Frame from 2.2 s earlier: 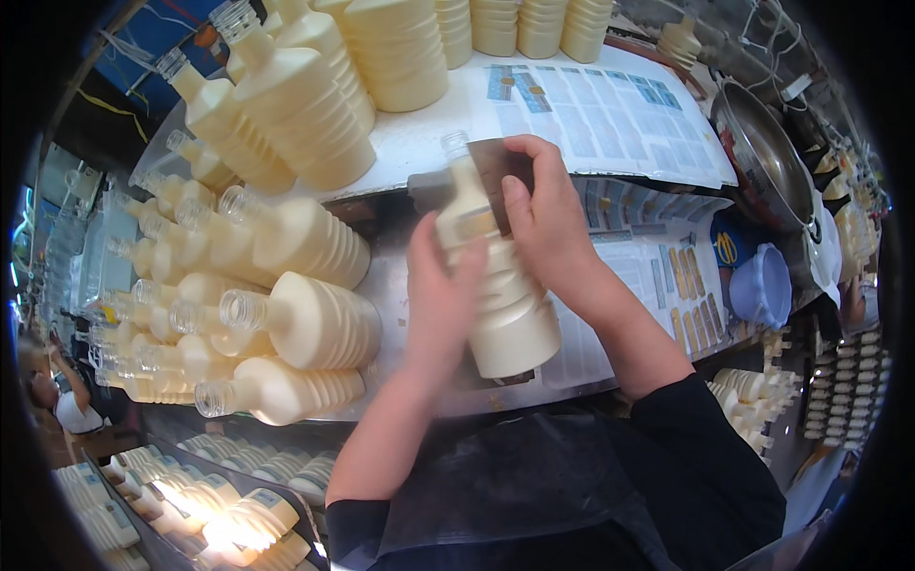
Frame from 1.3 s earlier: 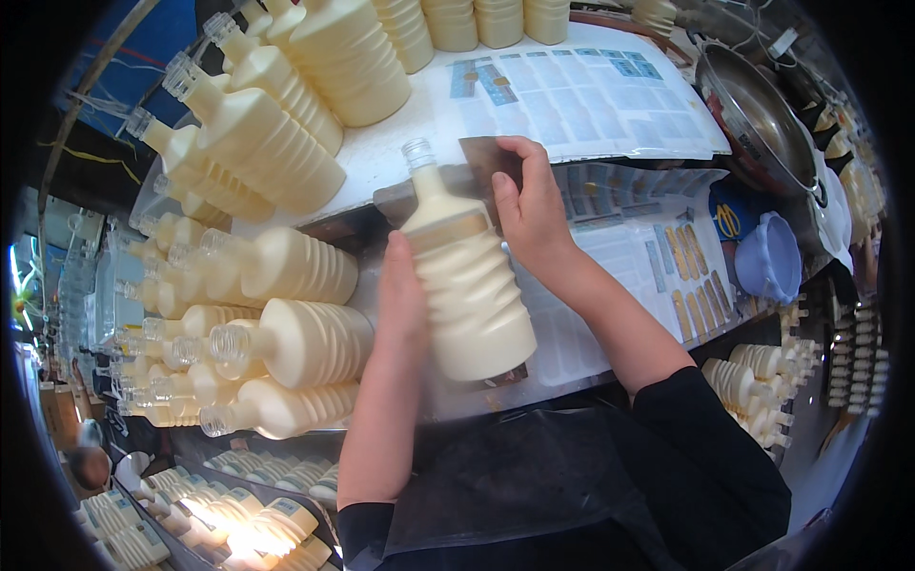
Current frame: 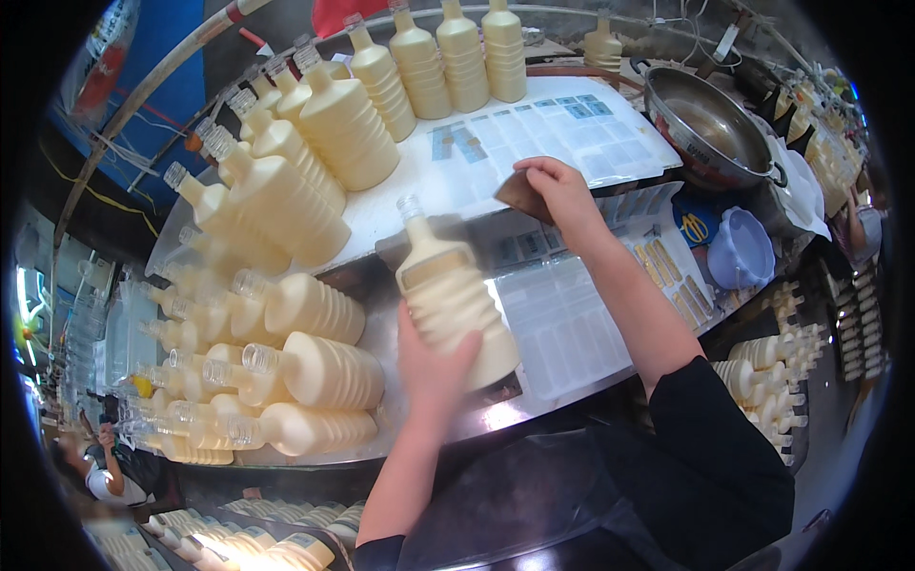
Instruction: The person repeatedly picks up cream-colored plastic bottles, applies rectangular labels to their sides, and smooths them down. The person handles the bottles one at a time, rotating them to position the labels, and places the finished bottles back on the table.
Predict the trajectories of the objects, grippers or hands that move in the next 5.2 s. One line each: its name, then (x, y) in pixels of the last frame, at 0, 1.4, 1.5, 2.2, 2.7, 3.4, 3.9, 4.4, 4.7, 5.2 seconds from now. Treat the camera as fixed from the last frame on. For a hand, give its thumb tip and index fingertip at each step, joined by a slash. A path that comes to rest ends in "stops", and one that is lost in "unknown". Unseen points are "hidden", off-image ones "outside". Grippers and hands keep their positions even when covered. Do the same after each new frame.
flat brown scraper card: (523, 196) (559, 242) (559, 243) (642, 184) (694, 146) (665, 212) (629, 276) (595, 324) (576, 349) (546, 384)
pale blue rectangular label: (467, 143) (515, 164) (515, 164) (536, 173) (641, 118) (593, 188) (541, 259) (465, 362) (476, 357) (475, 359)
left hand: (471, 335)/(404, 301) (470, 340)/(401, 304) (471, 339)/(401, 304) (462, 336)/(395, 301) (459, 337)/(393, 303) (446, 345)/(396, 309) (472, 380)/(421, 338) (456, 365)/(414, 331) (447, 361)/(415, 334) (435, 359)/(418, 333)
right hand: (525, 174)/(513, 166) (535, 203)/(529, 182) (532, 201)/(528, 181) (548, 204)/(546, 191) (662, 109)/(651, 113) (712, 128)/(717, 133) (563, 248)/(542, 246) (526, 355)/(490, 363) (547, 325)/(514, 324) (494, 338)/(489, 334)

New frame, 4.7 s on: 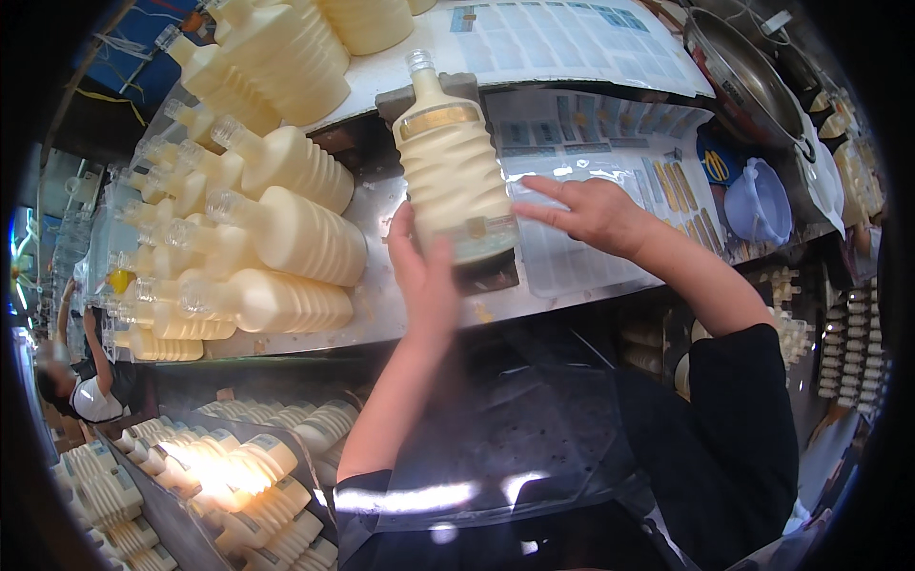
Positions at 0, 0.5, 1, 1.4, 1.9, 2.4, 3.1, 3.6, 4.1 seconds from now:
flat brown scraper card: (585, 244) (547, 280) (520, 287) (535, 283) (538, 282) (551, 279) (544, 284) stops
left hand: (441, 234)/(409, 205) (429, 229)/(413, 201) (436, 232)/(408, 203) (429, 233)/(408, 201) (437, 234)/(410, 201) (419, 237)/(409, 203) unknown
right hand: (557, 213)/(521, 204) (497, 217)/(490, 217) (486, 215)/(508, 175) (490, 224)/(495, 207) (489, 226)/(497, 206) (505, 214)/(490, 199) (498, 225)/(490, 203) stops

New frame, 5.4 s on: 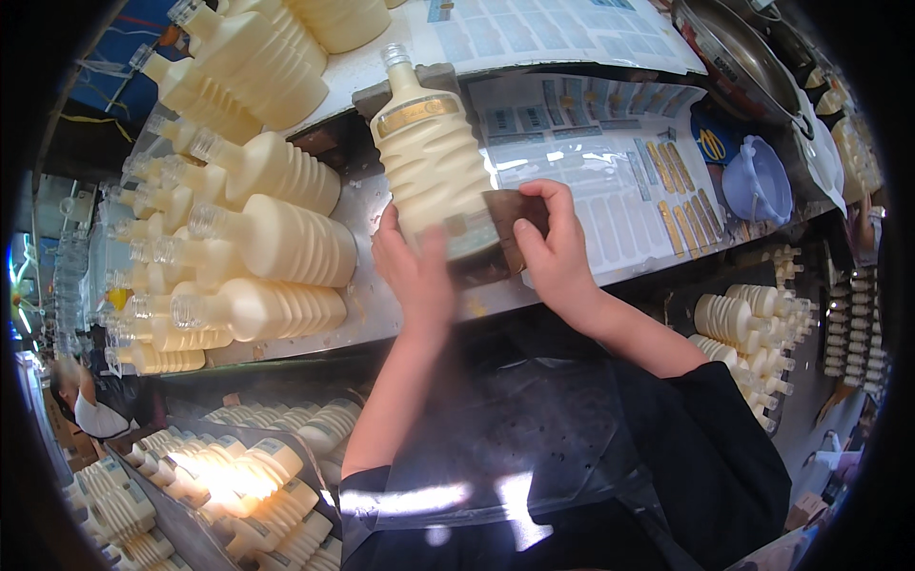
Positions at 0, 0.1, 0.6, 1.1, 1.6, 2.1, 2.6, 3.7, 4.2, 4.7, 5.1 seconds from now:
flat brown scraper card: (515, 223) (521, 224) (529, 271) (525, 262) (515, 200) (497, 215) (478, 230) (512, 246) (504, 244) (481, 221) (491, 227)
pale blue rectangular label: (460, 234) (462, 234) (460, 234) (462, 231) (475, 222) (479, 222) hidden (465, 237) (460, 235) (462, 234) (461, 227)
left hand: (430, 226)/(389, 205) (419, 226)/(389, 205) (419, 234)/(395, 208) (413, 235)/(411, 203) (464, 251)/(413, 205) (458, 247)/(416, 207) (469, 252)/(418, 206) (420, 228)/(401, 206) (418, 232)/(401, 205) (412, 226)/(411, 202) (374, 229)/(406, 204)
right hand: (521, 223)/(523, 189) (527, 221)/(528, 188) (488, 214)/(475, 211) (497, 202)/(482, 219) (524, 218)/(507, 209) (484, 290)/(455, 277) (481, 231)/(483, 204) (515, 227)/(517, 210) (513, 225)/(511, 209) (514, 233)/(503, 215) (446, 299)/(438, 287)

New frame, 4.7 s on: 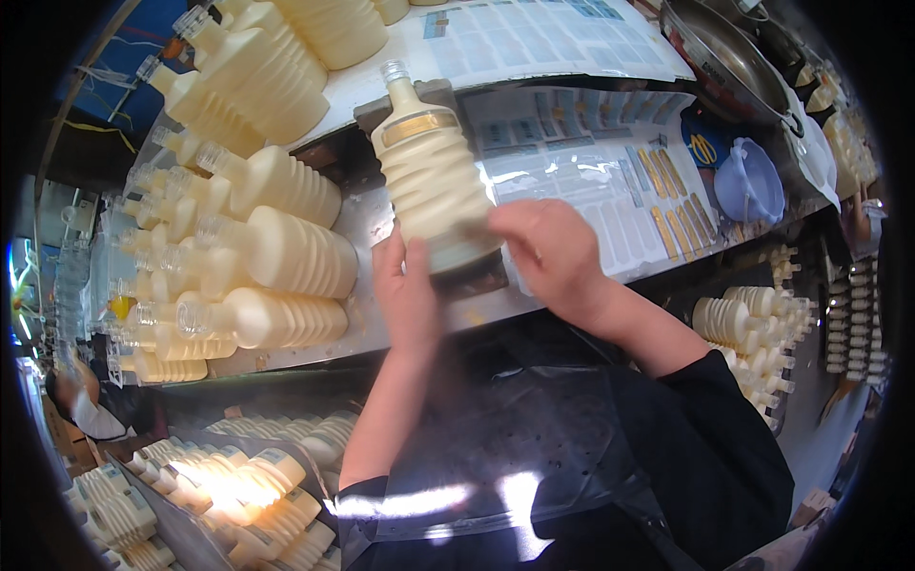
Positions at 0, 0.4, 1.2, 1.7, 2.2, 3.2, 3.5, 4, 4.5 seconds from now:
cream ribbed bottle: (433, 183) (436, 183) (432, 184) (433, 192) (432, 192) (138, 555) outside (154, 549) (145, 557)
flat brown scraper card: (479, 231) (488, 237) (503, 247) (463, 160) (480, 151) (383, 110) (399, 77) (413, 175) (275, 339)
pale blue rectangular label: (460, 244) (459, 238) (459, 248) (455, 252) (457, 257) (203, 515) (183, 527) (173, 533) (168, 543)
left hand: (412, 238)/(411, 214) (376, 241)/(406, 216) (431, 221)/(377, 194) (388, 137)/(391, 139) (369, 138)/(391, 125) unknown
right hand: (510, 242)/(499, 225) (446, 307)/(438, 295) (505, 235)/(514, 219) (466, 143)/(471, 123) (481, 126)/(476, 120) (395, 99)/(367, 90) (417, 72)/(392, 54) (374, 141)/(366, 159) (216, 331)/(209, 284)

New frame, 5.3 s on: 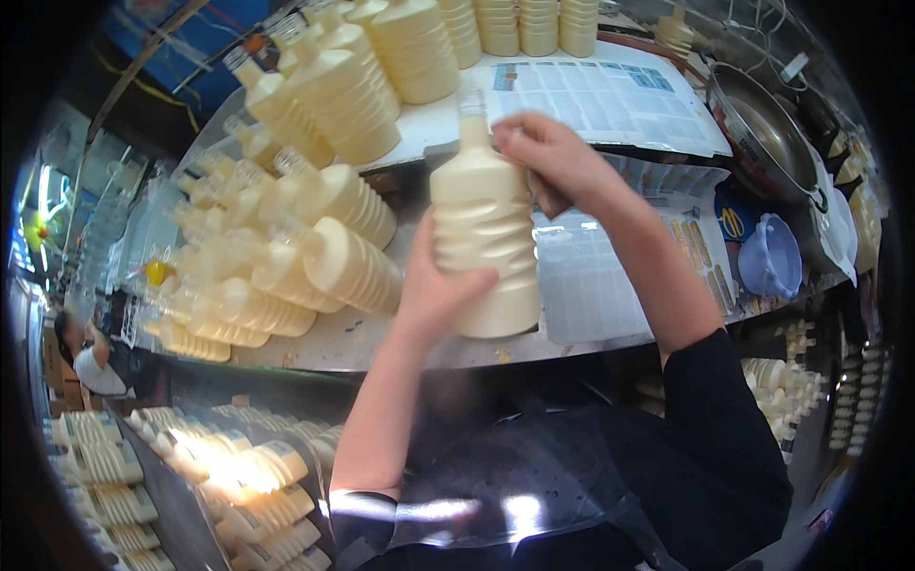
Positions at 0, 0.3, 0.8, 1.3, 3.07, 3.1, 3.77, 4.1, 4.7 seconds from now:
cream ribbed bottle: (483, 240) (483, 237) (463, 237) (495, 221) (487, 230) (487, 230) (487, 236) stops
flat brown scraper card: (549, 194) (589, 264) hidden hidden (552, 242) (549, 240) (548, 228) (535, 242) (528, 242)
gold strip label: (685, 296) (685, 296) (685, 296) (685, 296) (489, 175) (488, 175) (479, 182) stops
left hand: (492, 273)/(442, 208) (502, 250)/(443, 214) (467, 252)/(413, 209) (524, 277)/(510, 224) (428, 200)/(428, 197) (427, 199)/(428, 193) (461, 182)/(451, 169) (443, 176)/(435, 167) (468, 176)/(450, 170)
right hand: (491, 137)/(492, 142) (562, 214)/(559, 216) (662, 317)/(660, 306) (672, 347)/(676, 321) (510, 183)/(514, 196) (508, 183)/(511, 194) (503, 176)/(505, 186) (507, 181)/(509, 192) (508, 181)/(510, 189)

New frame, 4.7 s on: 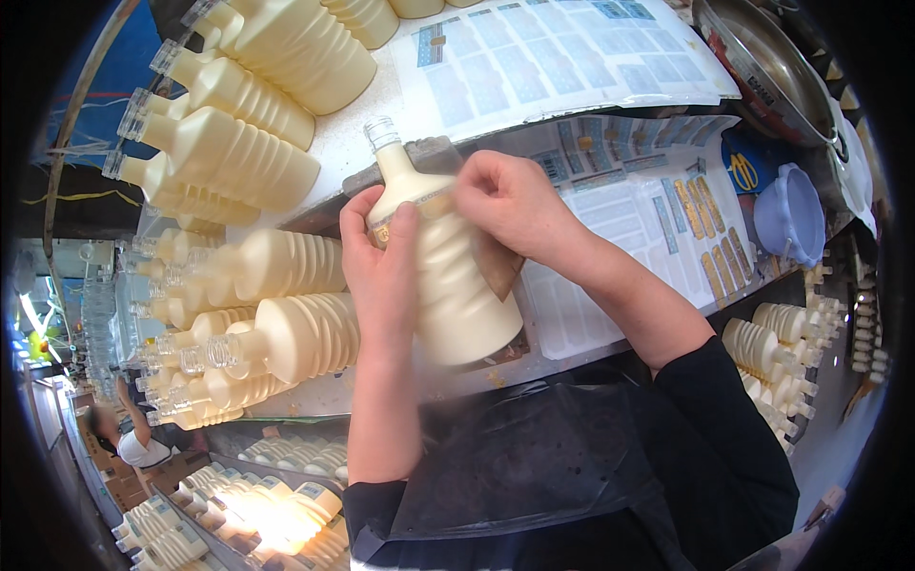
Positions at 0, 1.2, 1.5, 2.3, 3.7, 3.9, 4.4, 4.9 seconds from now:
flat brown scraper card: (497, 264) (508, 262) (511, 259) (505, 260) hidden (497, 211) (515, 253) (515, 254)
left hand: (404, 202)/(385, 192) (403, 203)/(387, 194) (404, 203)/(388, 194) (403, 203)/(387, 194) (349, 219)/(403, 196) (346, 218)/(407, 194) (376, 207)/(412, 204) (392, 206)/(403, 197)
right hand: (457, 194)/(463, 199) (444, 197)/(449, 185) (445, 189)/(446, 180) (448, 187)/(446, 184) (469, 235)/(446, 227) (479, 177)/(470, 164) (450, 189)/(449, 177) (452, 186)/(447, 179)

